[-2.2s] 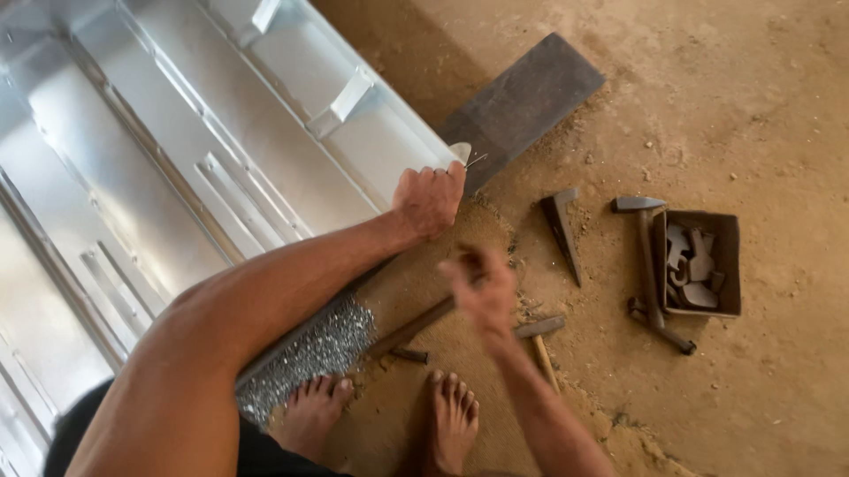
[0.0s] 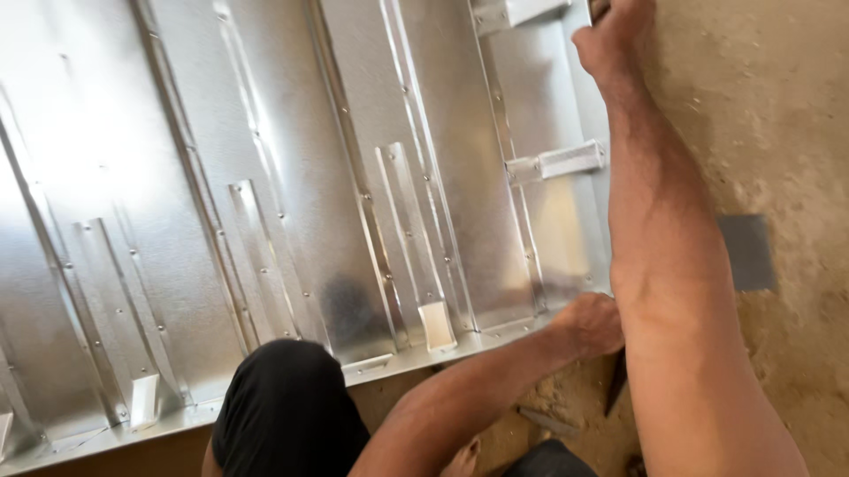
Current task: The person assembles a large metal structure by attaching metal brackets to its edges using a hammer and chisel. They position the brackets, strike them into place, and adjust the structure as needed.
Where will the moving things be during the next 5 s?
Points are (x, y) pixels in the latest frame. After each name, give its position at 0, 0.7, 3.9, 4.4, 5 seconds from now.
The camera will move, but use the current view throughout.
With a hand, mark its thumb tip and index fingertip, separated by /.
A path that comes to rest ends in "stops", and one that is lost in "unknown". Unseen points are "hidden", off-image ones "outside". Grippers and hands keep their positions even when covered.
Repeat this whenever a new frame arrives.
large ribbed sheet-metal tray: (305, 186) (276, 204) (416, 184) (440, 191) (481, 208)
left hand: (627, 332)/(634, 322) (642, 308)/(644, 297) (636, 310)/(615, 288) (628, 313)/(619, 287) (616, 311)/(613, 293)
right hand: (572, 14)/outside (549, 90)/(578, 53) unknown

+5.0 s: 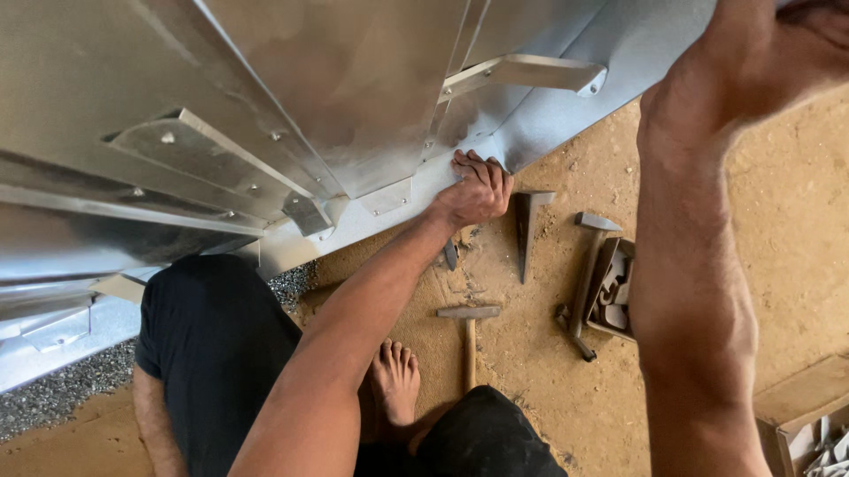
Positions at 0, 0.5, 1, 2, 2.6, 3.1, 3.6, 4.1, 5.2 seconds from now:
large ribbed sheet-metal tray: (279, 119) (271, 116) (254, 122) (247, 130) (262, 139) (267, 141) (265, 129) (253, 136) (251, 129)
hammer with light wooden handle: (470, 339) (470, 339) (470, 339) (470, 335) (510, 205) (529, 226) (517, 200) (536, 268) (519, 200)
left hand: (491, 174)/(482, 158) (481, 165)/(474, 152) (465, 177)/(458, 169) (464, 186)/(455, 176) stops
right hand: outside/(747, 18) outside/(759, 51) (712, 18)/(708, 92) (465, 374)/(480, 361) (510, 247)/(523, 233) (518, 250)/(537, 226) (512, 252)/(526, 235) (507, 269)/(517, 270) (513, 228)/(516, 231)

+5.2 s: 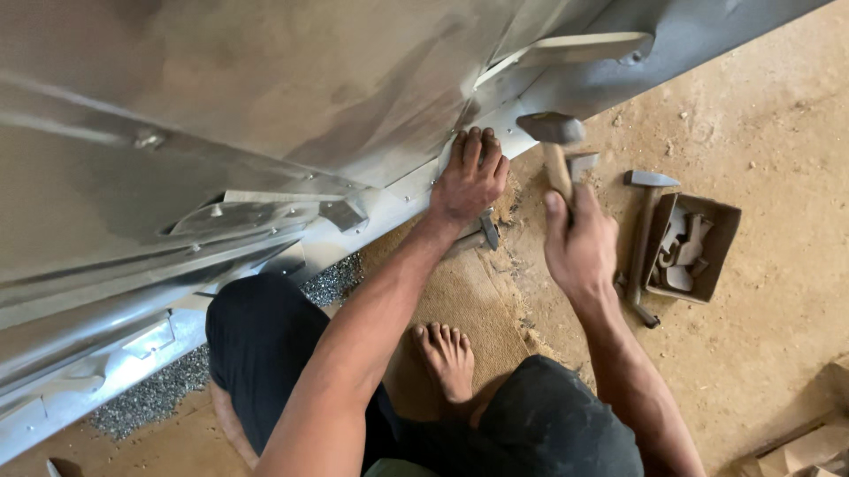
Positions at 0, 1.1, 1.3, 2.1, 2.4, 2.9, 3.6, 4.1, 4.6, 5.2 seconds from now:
large ribbed sheet-metal tray: (279, 133) (278, 133) (265, 118) (262, 100) (259, 96) (256, 39) outside outside outside (176, 129)
hammer with light wooden handle: (558, 170) (623, 259) (691, 348) (565, 223) (552, 287) stops
small cross-peen hammer with dark handle: (467, 241) (467, 241) (467, 241) (467, 241) (467, 241) (467, 241) (467, 241) (467, 241) (467, 241) (429, 254)
left hand: (493, 159)/(488, 147) (495, 155)/(491, 146) (496, 154)/(489, 149) (498, 161)/(489, 151) (494, 152)/(489, 146) (509, 147)/(491, 107) (483, 166)/(485, 131) (505, 166)/(494, 142) (507, 140)/(485, 127) (489, 143)/(449, 151)
right hand: (554, 200)/(558, 201) (568, 251)/(570, 245) (629, 340)/(623, 305) (548, 243)/(563, 247) (625, 190)/(650, 156) outside outside unknown

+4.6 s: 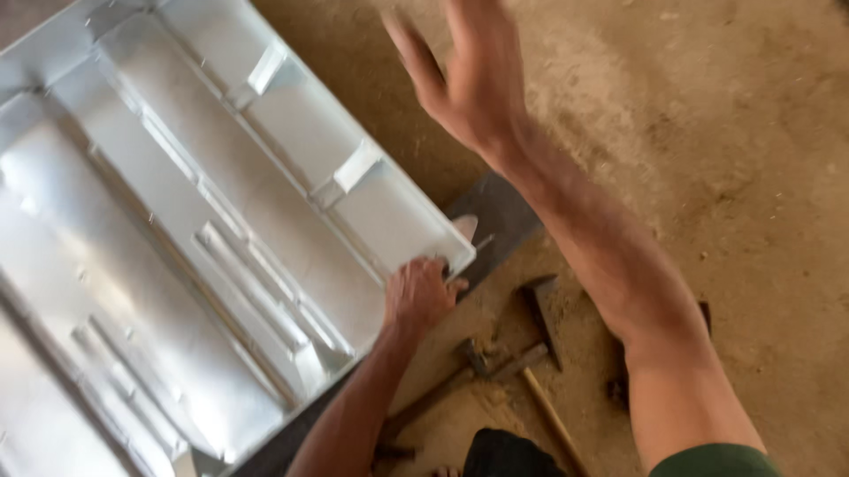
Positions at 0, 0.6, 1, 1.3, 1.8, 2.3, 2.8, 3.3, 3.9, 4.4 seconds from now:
large ribbed sheet-metal tray: (186, 238) (167, 361) (213, 376) (206, 369) (207, 376) (241, 378) (288, 365) (282, 361) (290, 326) (267, 267)
small cross-peen hammer with dark handle: (431, 395) (417, 395) (489, 443) (455, 432) (451, 441) (522, 372) (516, 351) (510, 367) (574, 355) (528, 295)
left hand: (463, 284)/(443, 274) (450, 287)/(418, 295) (508, 315)/(458, 310) (489, 296)/(477, 291) (495, 296)/(489, 289) (454, 379)/(442, 348) (451, 378)/(451, 375) (452, 383)/(451, 380) (491, 263)/(477, 255) (476, 233)/(472, 244)
right hand: (423, 94)/(432, 76) (414, 375)/(425, 362) (473, 420)/(484, 393) (457, 386)/(439, 369) (445, 384)/(433, 382) (499, 361)/(498, 331) (505, 374)/(490, 341) (507, 381)/(489, 349) (562, 362)/(575, 323) (522, 306)/(520, 264)

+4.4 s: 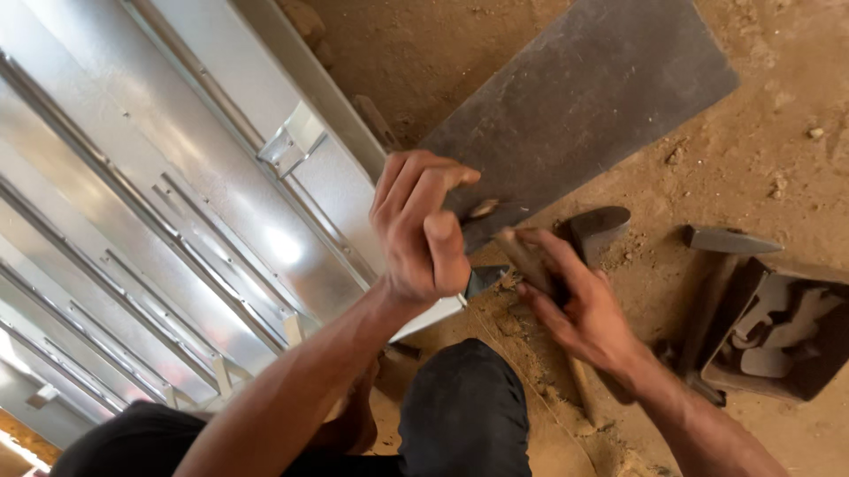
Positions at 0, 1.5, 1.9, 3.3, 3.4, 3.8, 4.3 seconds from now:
large ribbed sheet-metal tray: (172, 212) (200, 205) (152, 299) (190, 294) (199, 286) (203, 285) (208, 290)
small cross-peen hammer with dark handle: (544, 281) (519, 272) (531, 354) (563, 300) (543, 283) (554, 295) (536, 313)
small dark iron block: hidden hidden hidden (438, 282) (441, 290) (444, 301) (451, 304)
left hand: (441, 209)/(469, 184) (446, 203)/(464, 153) (419, 190)/(357, 148) (451, 270)/(438, 273) (454, 277)/(443, 282) (451, 283)/(445, 295) (456, 288)/(452, 297)
right hand: (552, 262)/(564, 200) (519, 273)/(519, 216) (521, 351)/(551, 324) (533, 296)/(551, 258) (524, 286)/(532, 240) (529, 291)/(536, 245) (538, 323)/(546, 275)

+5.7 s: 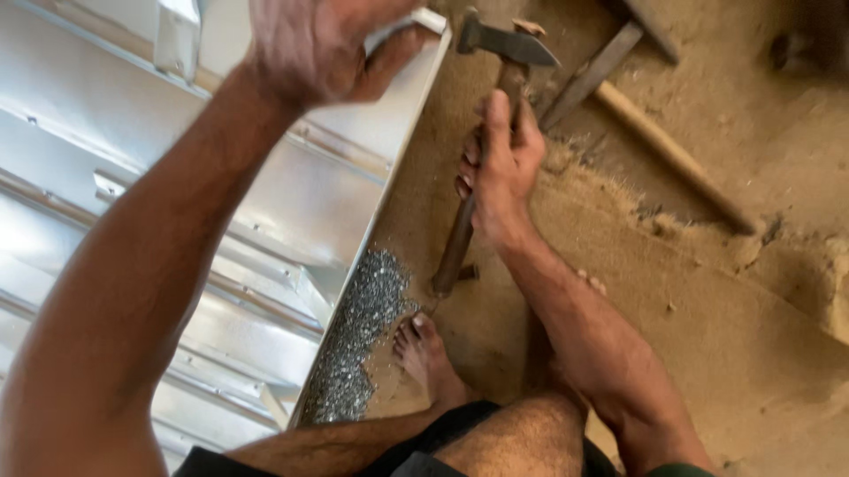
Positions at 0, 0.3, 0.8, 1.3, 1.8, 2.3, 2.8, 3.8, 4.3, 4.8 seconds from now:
large ribbed sheet-metal tray: (199, 238) (184, 234) (172, 118) (140, 95) (126, 102) (113, 147) (236, 206) (208, 206) (213, 215) (221, 184)
small cross-peen hammer with dark handle: (488, 146) (517, 137) (547, 129) (505, 157) (482, 180) (456, 230) (663, 132) (498, 156) (474, 210) (648, 113)
small dark iron block: hidden hidden hidden hidden hidden hidden (455, 16) (423, 32) (422, 27) hidden
left hand: (412, 44)/outside (421, 47)/(363, 36) (389, 61)/(341, 62) (397, 76)/(343, 61) (388, 58)/(347, 59) (384, 46)/(350, 49) (397, 39)/(434, 63) (451, 39)/(402, 9) (458, 21)/outside outside
right hand: (499, 108)/(478, 126) (511, 78)/(497, 104) (526, 71)/(499, 109) (486, 85)/(464, 124) (467, 112)/(442, 151) (432, 168)/(415, 205) (643, 150)/(667, 121) (510, 83)/(475, 65) (479, 131)/(442, 119) (615, 123)/(635, 72)

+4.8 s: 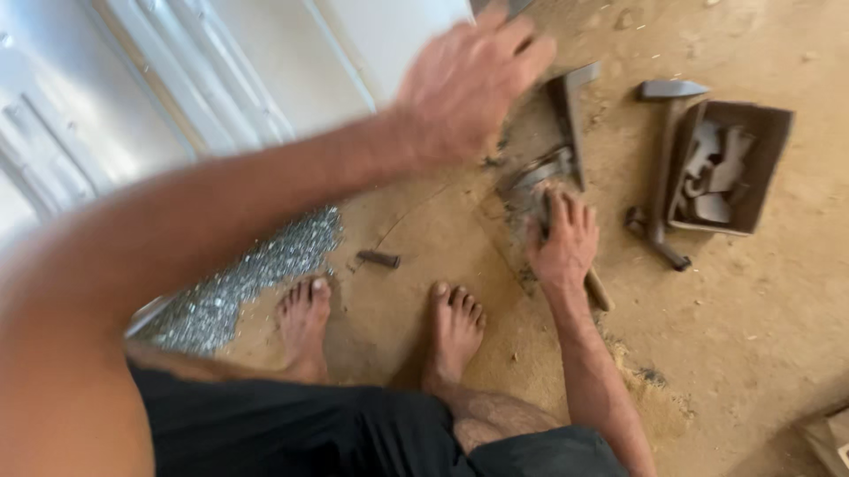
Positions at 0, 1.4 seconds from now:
left hand: (520, 80)/(526, 69) (167, 409)/(168, 398)

